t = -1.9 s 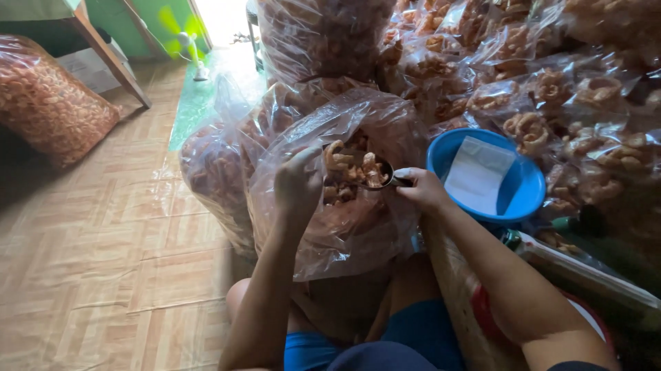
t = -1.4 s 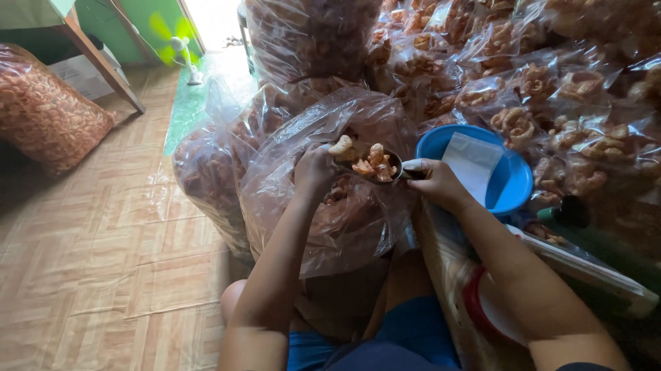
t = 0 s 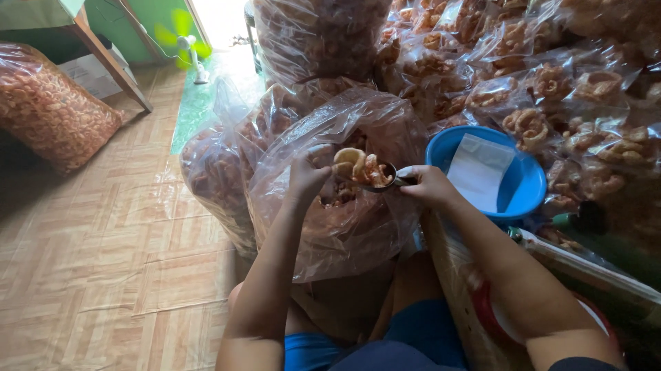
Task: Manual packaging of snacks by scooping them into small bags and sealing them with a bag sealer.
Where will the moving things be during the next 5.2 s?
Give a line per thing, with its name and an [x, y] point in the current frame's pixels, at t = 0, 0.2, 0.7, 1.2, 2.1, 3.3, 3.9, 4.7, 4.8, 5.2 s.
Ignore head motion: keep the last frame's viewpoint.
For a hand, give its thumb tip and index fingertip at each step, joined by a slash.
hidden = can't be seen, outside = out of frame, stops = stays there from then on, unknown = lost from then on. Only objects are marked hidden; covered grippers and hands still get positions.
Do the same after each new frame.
metal scoop: [380, 176] [374, 175] [378, 165] [383, 164] [366, 172] [358, 154] [354, 152] [349, 150] stops
small clear plastic snack bag: [337, 185] [339, 187] [342, 185] [347, 186] [347, 177] [349, 186] [340, 172] [325, 179] [322, 179] [328, 178]
left hand: [331, 174]/[334, 152] [341, 170]/[339, 150] [341, 181]/[339, 166] [353, 184]/[341, 162] [338, 173]/[336, 153] [344, 165]/[337, 149] [331, 157]/[335, 138] [319, 179]/[317, 151] [318, 183]/[314, 153] [325, 187]/[320, 159]
right hand: [397, 194]/[395, 178] [389, 193]/[390, 178] [401, 178]/[402, 165] [415, 172]/[420, 169] [387, 169]/[381, 161] [371, 180]/[373, 174] [336, 160]/[341, 139] [367, 193]/[369, 187] [354, 186]/[355, 173] [355, 163]/[359, 138]

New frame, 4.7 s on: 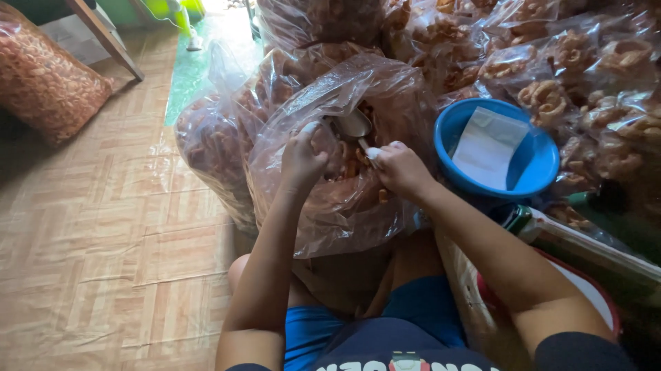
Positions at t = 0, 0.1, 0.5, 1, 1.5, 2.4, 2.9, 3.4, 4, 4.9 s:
small clear plastic snack bag: [330, 157] [327, 157] [333, 155] [341, 148] [312, 158] [344, 156] [337, 147] [327, 153] [329, 155] [334, 162]
left hand: [324, 157]/[321, 127] [322, 161]/[318, 128] [330, 165]/[325, 135] [336, 150]/[330, 148] [302, 154]/[303, 129] [343, 154]/[338, 126] [320, 150]/[318, 127] [322, 150]/[312, 122] [328, 164]/[324, 131] [335, 159]/[331, 131]
right hand: [374, 171]/[377, 165] [360, 164]/[361, 150] [363, 140]/[367, 112] [346, 136]/[354, 124] [338, 162]/[340, 160] [349, 142]/[355, 109] [358, 149]/[363, 138] [382, 199]/[376, 188] [380, 196]/[383, 187] [326, 152]/[330, 139]

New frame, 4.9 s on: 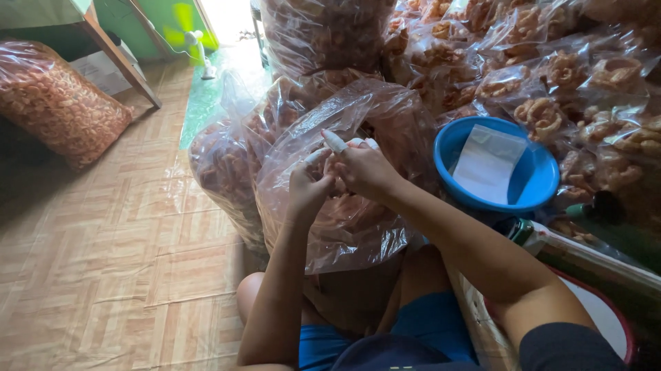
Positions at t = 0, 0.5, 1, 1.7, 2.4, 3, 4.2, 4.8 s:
small clear plastic snack bag: [337, 177] [345, 169] [354, 180] [344, 192] [286, 212] [306, 210] [321, 205] [337, 201]
left hand: [338, 174]/[333, 148] [349, 150]/[311, 107] [376, 188]/[362, 150] [359, 224]/[347, 169] [303, 227]/[273, 183] [324, 230]/[294, 181] [347, 221]/[315, 194] [347, 212]/[317, 168]
right hand: [329, 168]/[333, 156] [338, 148]/[335, 135] [338, 146]/[336, 121] [342, 162]/[341, 153] [344, 187]/[347, 184] [347, 189]/[350, 190] [355, 181]/[357, 126] [357, 185]/[358, 161]

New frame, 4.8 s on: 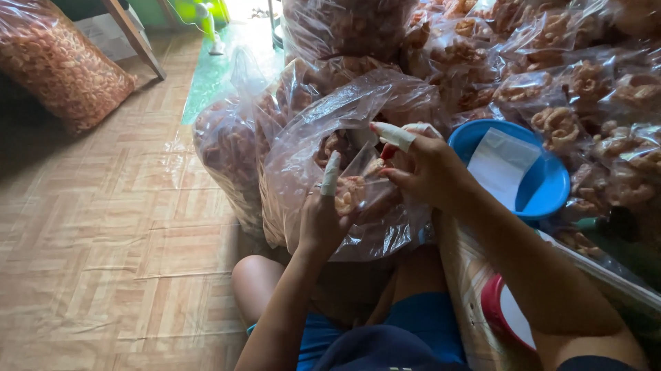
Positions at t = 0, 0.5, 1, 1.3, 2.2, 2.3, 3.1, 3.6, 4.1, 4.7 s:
small clear plastic snack bag: [353, 190] [373, 203] [377, 202] [369, 200] [376, 185] [377, 193] [359, 196] [291, 225] [283, 231] [292, 236]
left hand: [360, 203]/[334, 155] [383, 225]/[373, 166] [381, 233]/[379, 185] [382, 235]/[378, 199] [405, 220]/[374, 138] [402, 212]/[382, 158] [356, 214]/[348, 159] [288, 231]/[281, 180] [280, 238]/[270, 193] [291, 241]/[281, 192]
right hand: [378, 175]/[381, 151] [383, 199]/[370, 139] [374, 195]/[378, 170] [388, 200]/[364, 175] [374, 168]/[367, 129] [364, 162]/[344, 113] [346, 160]/[330, 105] [354, 173]/[351, 161] [327, 163]/[319, 149] [321, 183]/[321, 175]

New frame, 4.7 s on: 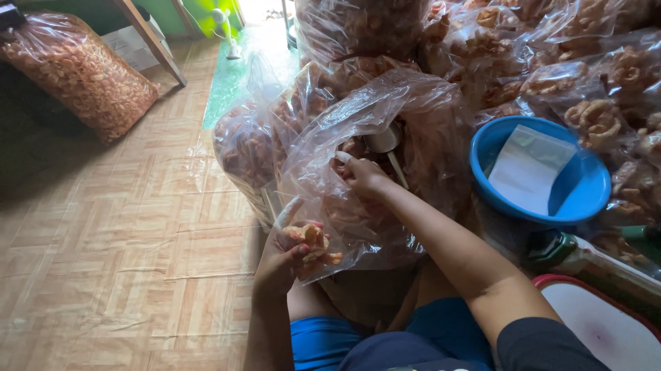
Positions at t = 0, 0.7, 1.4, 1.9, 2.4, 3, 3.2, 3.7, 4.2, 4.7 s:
small clear plastic snack bag: [310, 243] [320, 244] [368, 219] [395, 218] [424, 219] [510, 244] [589, 262] [657, 319] outside [659, 331]
curved pork rind piece: hidden [366, 164] [396, 178] [414, 215] hidden hidden hidden hidden hidden hidden
left hand: [309, 249]/[298, 199] [323, 251]/[308, 197] [387, 243]/[360, 190] [398, 241]/[384, 180] [444, 252]/[430, 186] [514, 271]/[522, 207] [605, 303]/[607, 219] outside outside outside
right hand: [339, 186]/[338, 178] [361, 165]/[357, 149] [412, 170]/[405, 133] [426, 218]/[424, 204] [437, 210]/[436, 193] [583, 245]/[614, 173] outside outside outside outside

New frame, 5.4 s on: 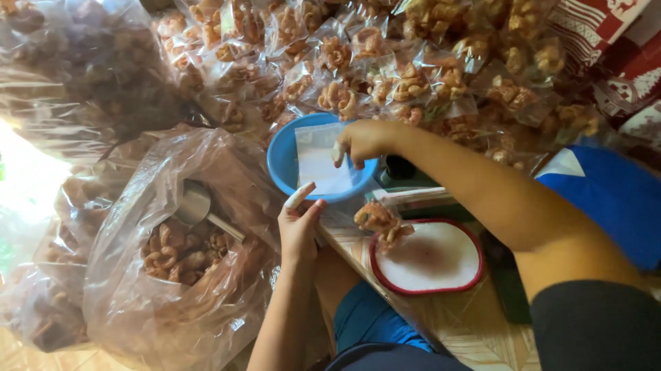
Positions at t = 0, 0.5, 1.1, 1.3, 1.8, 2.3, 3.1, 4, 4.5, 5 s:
small clear plastic snack bag: [382, 222] [382, 222] [382, 222] [382, 222] [382, 222] [382, 222] [382, 222] [385, 235] hidden hidden
green bag sealer: [423, 191] [437, 186] [439, 188] [441, 189] [444, 182] [440, 183] [424, 196] stops
left hand: [325, 202]/[311, 183] [396, 190]/[394, 178] [388, 170]/[398, 165] [415, 159]/[392, 146] [428, 145]/[405, 143] [428, 138]/[406, 136] [438, 140]/[427, 122] [383, 249]/[339, 204] [360, 215]/[352, 190] [347, 209]/[340, 203]
right hand: [358, 173]/[336, 168] [442, 171]/[420, 163] [433, 170]/[421, 163] [427, 165]/[425, 163] [428, 168]/[431, 169] [434, 170]/[437, 168] [465, 178]/[474, 169] [400, 269]/[397, 218] unknown

